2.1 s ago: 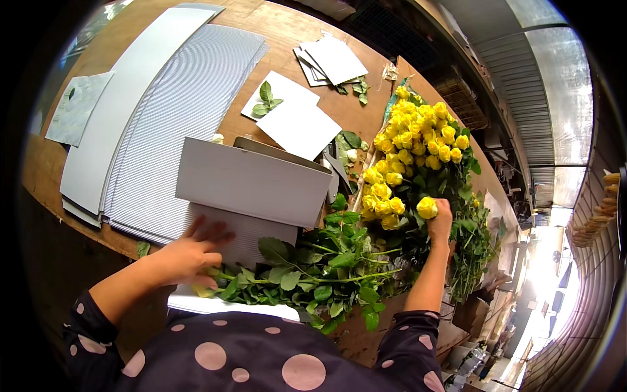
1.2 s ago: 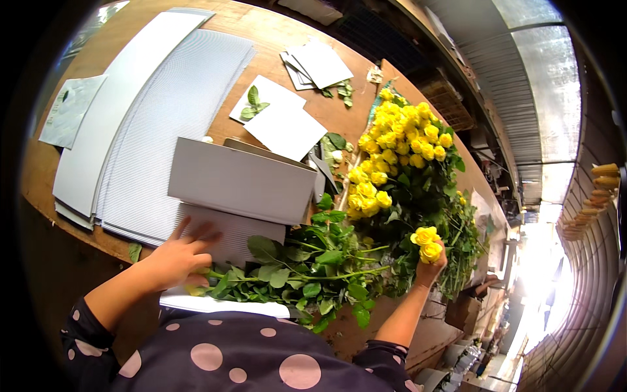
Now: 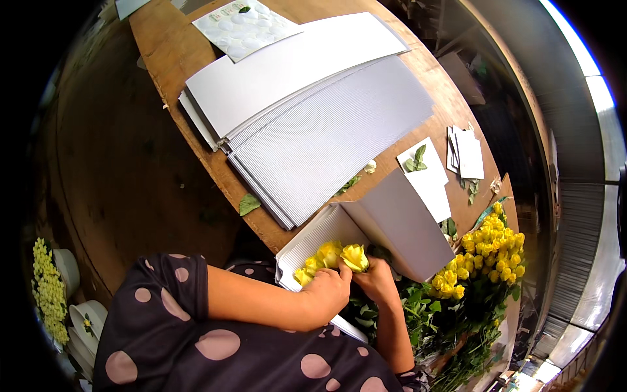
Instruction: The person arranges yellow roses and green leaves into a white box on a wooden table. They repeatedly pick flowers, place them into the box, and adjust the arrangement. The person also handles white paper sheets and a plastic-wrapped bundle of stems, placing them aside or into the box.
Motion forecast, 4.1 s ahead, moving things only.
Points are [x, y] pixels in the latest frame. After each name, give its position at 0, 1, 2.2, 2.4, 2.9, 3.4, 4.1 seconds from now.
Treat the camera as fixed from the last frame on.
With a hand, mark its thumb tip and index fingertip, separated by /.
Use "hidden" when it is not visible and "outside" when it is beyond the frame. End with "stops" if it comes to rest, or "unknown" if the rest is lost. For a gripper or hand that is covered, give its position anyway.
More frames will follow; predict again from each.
white corrugated cardboard wrapper: [353, 233] [353, 233] [353, 233] [353, 233] [353, 233] [353, 233] [315, 301]
small bunch of yellow roses: [344, 256] [332, 236] [335, 236] [339, 241] [338, 240] hidden hidden
yellow rose stem: hidden hidden [413, 275] [358, 231] [350, 228] [348, 236] [349, 221]
left hand: [322, 295]/[330, 276] [319, 273]/[320, 270] [329, 274]/[332, 263] [335, 276]/[340, 262] [334, 275]/[334, 271] [333, 256]/[337, 256] [305, 277]/[335, 240]
right hand: [348, 268]/[353, 265] [424, 262]/[428, 253] [431, 297]/[434, 287] [369, 249]/[372, 245] [359, 250]/[364, 241] [366, 255]/[367, 258] [325, 386]/[356, 379]

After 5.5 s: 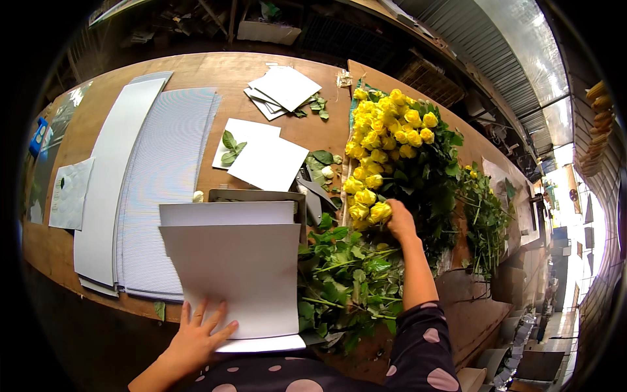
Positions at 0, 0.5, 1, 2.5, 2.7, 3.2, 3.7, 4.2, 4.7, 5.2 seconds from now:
white corrugated cardboard wrapper: [240, 279] [237, 282] [230, 289] [236, 282] [235, 283] [236, 279] [243, 275] [237, 266] stops
single yellow rose: [380, 213] [581, 229] [502, 173] hidden hidden hidden hidden hidden hidden hidden
pair of yellow roses: hidden hidden [417, 126] [426, 130] [422, 142] [506, 153] [399, 306] [294, 330] [297, 319] [237, 316]
left hand: [219, 357]/[234, 327] [219, 358]/[232, 330] [217, 357]/[232, 331] [217, 351]/[233, 332] [216, 351]/[232, 334] [216, 354]/[232, 332] [236, 339]/[238, 317] [236, 320]/[238, 315] [241, 333]/[241, 321] [260, 338]/[254, 326]
right hand: [392, 214]/[392, 201] [562, 225]/[565, 223] [487, 177]/[487, 170] [441, 139]/[439, 126] [430, 152]/[428, 140] [488, 143]/[497, 139] [397, 284]/[408, 279] [260, 335]/[256, 326] [266, 326]/[261, 316] [251, 317]/[249, 309]

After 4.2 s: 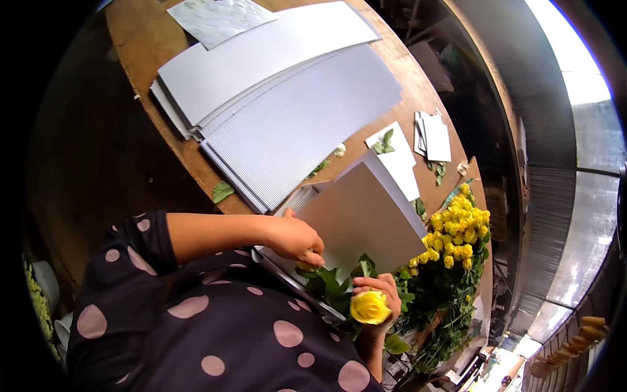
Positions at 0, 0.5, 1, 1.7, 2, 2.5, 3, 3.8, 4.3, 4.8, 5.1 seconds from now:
pair of yellow roses: [368, 306] [374, 300] [302, 259] [288, 245] [288, 246] [282, 244] [285, 243] [287, 242] stops
small bunch of yellow roses: hidden hidden hidden hidden [468, 265] [506, 294] [452, 254] [480, 300] [458, 251] [520, 353] [538, 352]
left hand: [320, 266]/[310, 260] [307, 277]/[308, 266] [313, 290]/[313, 278] [292, 283]/[291, 278] [287, 283]/[288, 277] [285, 280]/[285, 277] [290, 279]/[288, 278] [291, 278]/[289, 276] [295, 279]/[290, 279] [295, 278]/[291, 272] [297, 279]/[295, 271]
right hand: [354, 294]/[357, 286] [364, 292]/[375, 284] [320, 271]/[324, 264] [351, 262]/[350, 255] [465, 269]/[465, 266] [507, 280]/[509, 283] [441, 271]/[447, 264] [480, 297]/[485, 291] [450, 264]/[459, 248] [514, 338]/[516, 336] [517, 346]/[529, 345]

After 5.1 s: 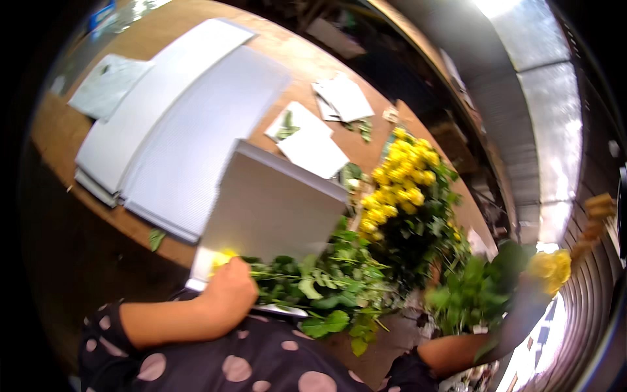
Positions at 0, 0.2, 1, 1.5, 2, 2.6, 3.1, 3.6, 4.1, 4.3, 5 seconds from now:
pair of yellow roses: [222, 260] [224, 269] [222, 273] [218, 268] [225, 246] [221, 270] [221, 273] [227, 273] [220, 271] [217, 269] hidden
small bunch of yellow roses: [549, 269] [262, 236] [263, 232] [261, 234] [270, 233] [250, 241] [265, 230] [284, 221] [281, 223] [270, 226] [248, 216]
left hand: [239, 293]/[235, 286] [252, 293]/[246, 280] [262, 296]/[254, 277] [254, 281]/[251, 266] [242, 272]/[242, 256] [248, 292]/[244, 278] [257, 289]/[254, 269] [266, 292]/[264, 270] [258, 285]/[254, 267] [255, 285]/[252, 268] [245, 274]/[245, 266]
right hand: [519, 273]/[535, 266] [268, 258]/[281, 235] [277, 248]/[275, 230] [267, 240]/[278, 238] [289, 253]/[298, 232] [266, 258]/[269, 237] [281, 252]/[278, 225] [290, 234]/[296, 224] [281, 237]/[290, 231] [274, 238]/[283, 229] [276, 227]/[276, 219]

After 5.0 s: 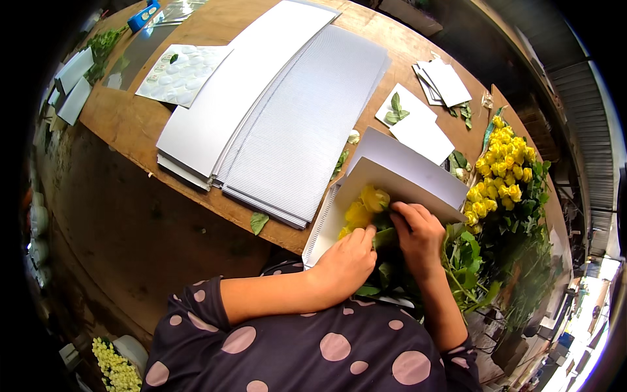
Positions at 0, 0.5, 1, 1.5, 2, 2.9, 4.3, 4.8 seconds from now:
white square paper sheet: [423, 138] [423, 138] [423, 138] [411, 142] [470, 213] [374, 239] [372, 233] [366, 239]
small bunch of yellow roses: [368, 205] [361, 207] [353, 206] [350, 212] [361, 209] hidden hidden hidden
left hand: [361, 263]/[360, 254] [358, 253]/[360, 246] [344, 244]/[344, 242] [344, 247]/[352, 243] [354, 250]/[362, 240] [348, 227]/[351, 176] [382, 271]/[396, 225] [373, 278]/[392, 226]
right hand: [396, 217]/[398, 209] [383, 229]/[383, 211] [416, 186]/[411, 176] [434, 142]/[447, 142] [500, 240]/[512, 209] [390, 278]/[397, 252] [383, 276]/[383, 251] [363, 325]/[360, 313]

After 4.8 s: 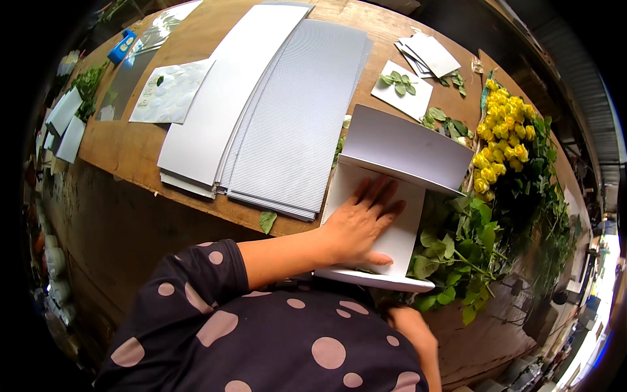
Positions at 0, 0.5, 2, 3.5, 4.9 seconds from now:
white corrugated cardboard wrapper: [392, 191] [388, 198] [389, 222] [383, 219] [384, 220]
gray stapler: hidden hidden hidden [439, 141] [447, 258]
left hand: [390, 259]/[401, 202] [402, 219]/[398, 195] [396, 228]/[403, 199] [363, 276]/[389, 239] [374, 272]/[392, 236]
right hand: [387, 310]/[383, 298] [353, 279]/[365, 258] [400, 189]/[391, 181] [444, 164]/[456, 147] [447, 280]/[455, 269]

